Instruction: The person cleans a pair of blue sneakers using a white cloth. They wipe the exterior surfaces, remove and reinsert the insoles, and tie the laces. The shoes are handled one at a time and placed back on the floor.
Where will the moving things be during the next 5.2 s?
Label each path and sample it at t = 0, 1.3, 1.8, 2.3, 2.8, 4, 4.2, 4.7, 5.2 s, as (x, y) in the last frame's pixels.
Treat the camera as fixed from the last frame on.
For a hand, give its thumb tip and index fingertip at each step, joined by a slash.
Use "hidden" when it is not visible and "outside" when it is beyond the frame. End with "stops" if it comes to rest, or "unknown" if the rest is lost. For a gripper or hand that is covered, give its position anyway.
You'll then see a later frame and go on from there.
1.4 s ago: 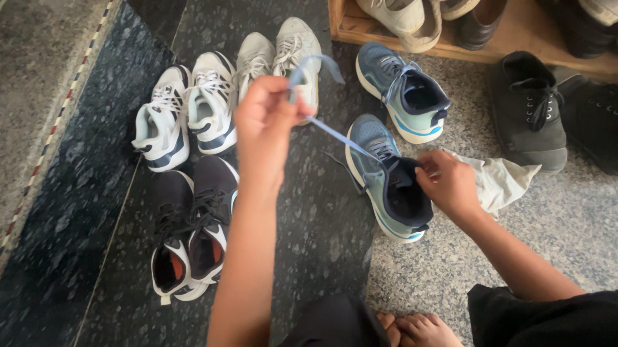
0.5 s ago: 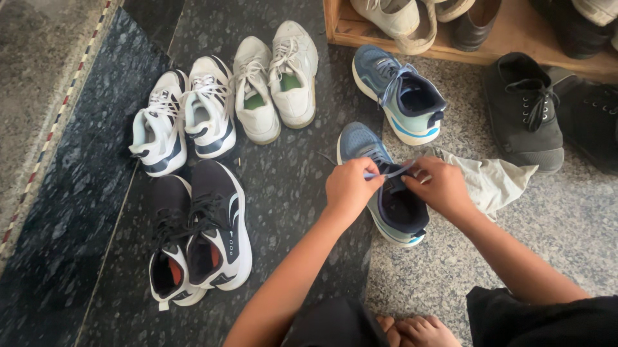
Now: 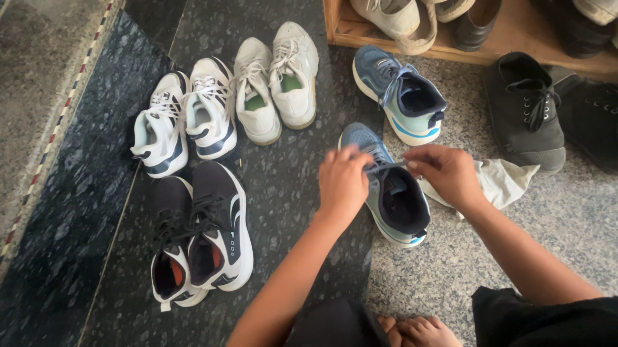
left hand: (366, 169)/(369, 155) (384, 169)/(382, 168) (377, 174)/(376, 171) (310, 88)/(308, 82) (318, 64)/(316, 56) (387, 179)/(387, 177) (388, 181)/(387, 179) (386, 181)/(384, 182) (389, 191)/(391, 169)
right hand: (411, 165)/(408, 154) (410, 173)/(412, 163) (408, 173)/(405, 163) (397, 196)/(394, 185) (397, 193)/(395, 182) (403, 181)/(400, 171) (401, 184)/(398, 175) (396, 190)/(397, 178) (400, 177)/(400, 179)

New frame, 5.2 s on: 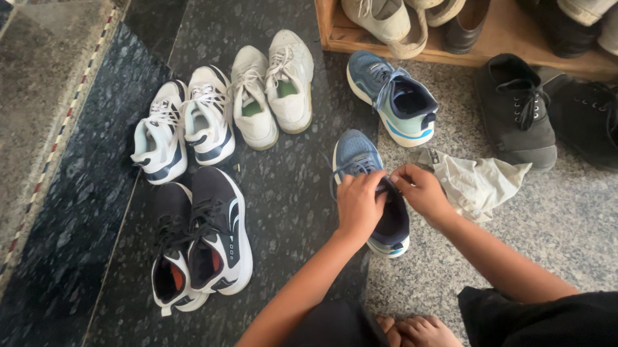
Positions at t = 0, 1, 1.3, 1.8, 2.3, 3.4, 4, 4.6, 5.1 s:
blue sneaker: (372, 193) (369, 194) (367, 194) (367, 195) (375, 186) (376, 207) (377, 200) (368, 182) (376, 190)
left hand: (384, 193)/(384, 172) (376, 194)/(376, 178) (357, 186)/(342, 173) (348, 192)/(346, 190) (335, 183)/(346, 183) (394, 62)/(379, 69) (383, 176)/(371, 151) (361, 179)/(368, 163) (356, 185)/(366, 165)
right hand: (395, 179)/(395, 181) outside (483, 143)/(473, 134) (399, 186)/(398, 187) (414, 175)/(411, 178) (398, 102)/(404, 78) (400, 51)/(401, 40) (381, 217)/(368, 222) (359, 218)/(354, 213)

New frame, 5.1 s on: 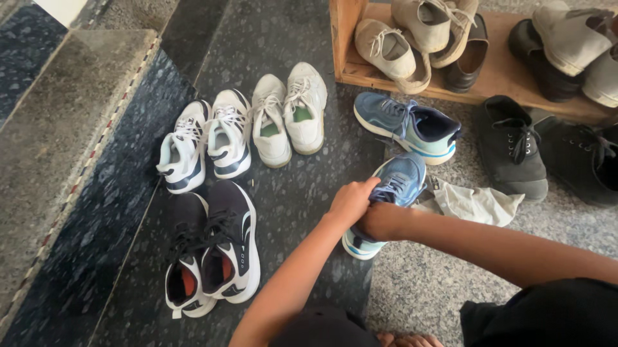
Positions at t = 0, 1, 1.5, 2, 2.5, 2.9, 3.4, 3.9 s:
blue sneaker: (385, 203) (382, 201) (382, 200) (382, 200) (387, 197) (383, 201) (398, 188) (405, 187)
left hand: (367, 198)/(377, 179) (362, 201)/(360, 185) (361, 203)/(358, 186) (358, 201)/(359, 184) (370, 193)/(362, 180) (365, 185)/(369, 168) (363, 198)/(366, 190) (370, 223)/(343, 161)
right hand: (369, 230)/(364, 225) (385, 232)/(386, 227) (390, 232)/(390, 228) (390, 233)/(391, 227) (384, 224)/(383, 218) (382, 209)/(381, 207) (386, 199)/(385, 193) (368, 203)/(371, 196)

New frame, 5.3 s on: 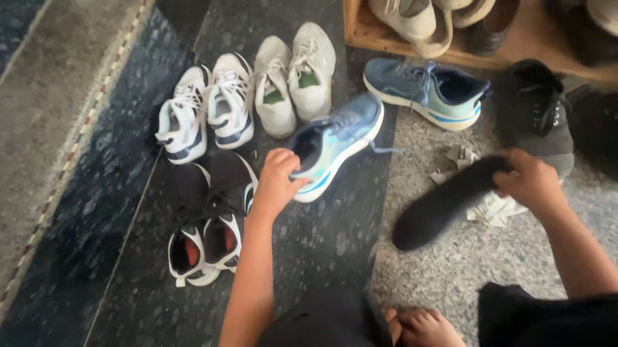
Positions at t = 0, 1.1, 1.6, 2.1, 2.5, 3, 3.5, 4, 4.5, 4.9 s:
blue sneaker: (335, 145) (387, 139) (369, 138) (385, 158) (376, 158) (388, 150) (360, 158) (375, 164) stops
white cloth: (488, 198) (488, 198) (488, 198) (488, 198) (488, 198) (488, 198) (494, 188) (582, 158) (595, 139) (463, 144)
black insole: (450, 201) (419, 194) (419, 194) (419, 194) (419, 194) (419, 194) (419, 194) (504, 166) (480, 193) (480, 193)
left hand: (307, 184)/(293, 172) (330, 187)/(331, 160) (306, 179)/(306, 160) (305, 173)/(305, 158) (306, 173)/(307, 158) (337, 174)/(340, 161) (330, 178)/(319, 177) (375, 186)/(362, 174) (358, 168)/(368, 168) (354, 156)/(375, 154)
right hand: (405, 334)/(401, 323) (410, 221)/(369, 225) (380, 233)/(343, 247) (378, 233)/(347, 248) (368, 252)/(336, 263) (401, 326)/(392, 314) (403, 326)/(399, 320) (405, 322)/(397, 313) (398, 315)/(399, 320) (498, 157)/(478, 133)

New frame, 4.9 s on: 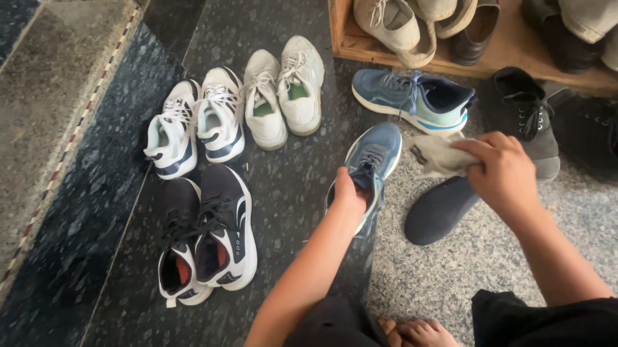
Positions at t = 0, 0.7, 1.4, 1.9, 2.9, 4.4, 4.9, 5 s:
blue sneaker: (367, 175) (397, 184) (401, 203) (400, 193) (401, 198) (416, 195) (383, 185) (370, 181)
white cloth: (444, 155) (337, 203) (445, 152) (432, 249) (414, 177) (381, 163) (427, 147) (420, 141)
left hand: (343, 167)/(363, 165) (401, 199)/(397, 194) (380, 206)/(387, 197) (388, 210)/(395, 196) (401, 215)/(393, 199) (405, 205)/(398, 195) (379, 174)/(385, 175) (363, 168)/(373, 169)
right hand: (480, 167)/(459, 144) (347, 213)/(347, 205) (443, 155)/(437, 146) (402, 218)/(393, 220) (396, 195)/(385, 179) (371, 187)/(356, 174) (437, 150)/(428, 133) (417, 156)/(411, 135)

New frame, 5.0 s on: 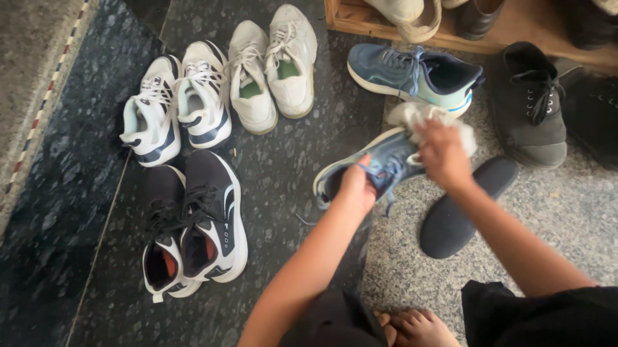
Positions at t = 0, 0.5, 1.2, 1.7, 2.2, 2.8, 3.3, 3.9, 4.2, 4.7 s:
blue sneaker: (375, 170) (374, 172) (377, 178) (377, 179) (376, 180) (377, 180) (384, 164) (386, 169) (383, 167) (411, 162)
white cloth: (432, 130) (434, 132) (434, 140) (432, 139) (431, 138) (431, 138) (399, 148) (410, 113) (402, 130) (446, 139)
left hand: (368, 156)/(378, 156) (357, 155)/(372, 156) (377, 204)/(369, 193) (391, 215)/(390, 207) (324, 165)/(328, 155) (384, 225)/(366, 197) (373, 173)/(362, 186) (370, 164)/(360, 173) (362, 152)/(359, 164) (364, 151)/(381, 127)
right hand: (427, 145)/(421, 122) (432, 148)/(429, 121) (427, 155)/(419, 130) (425, 154)/(417, 128) (424, 152)/(417, 129) (424, 151)/(417, 129) (396, 195)/(396, 166) (411, 111)/(406, 87) (394, 157)/(389, 129) (425, 128)/(417, 129)

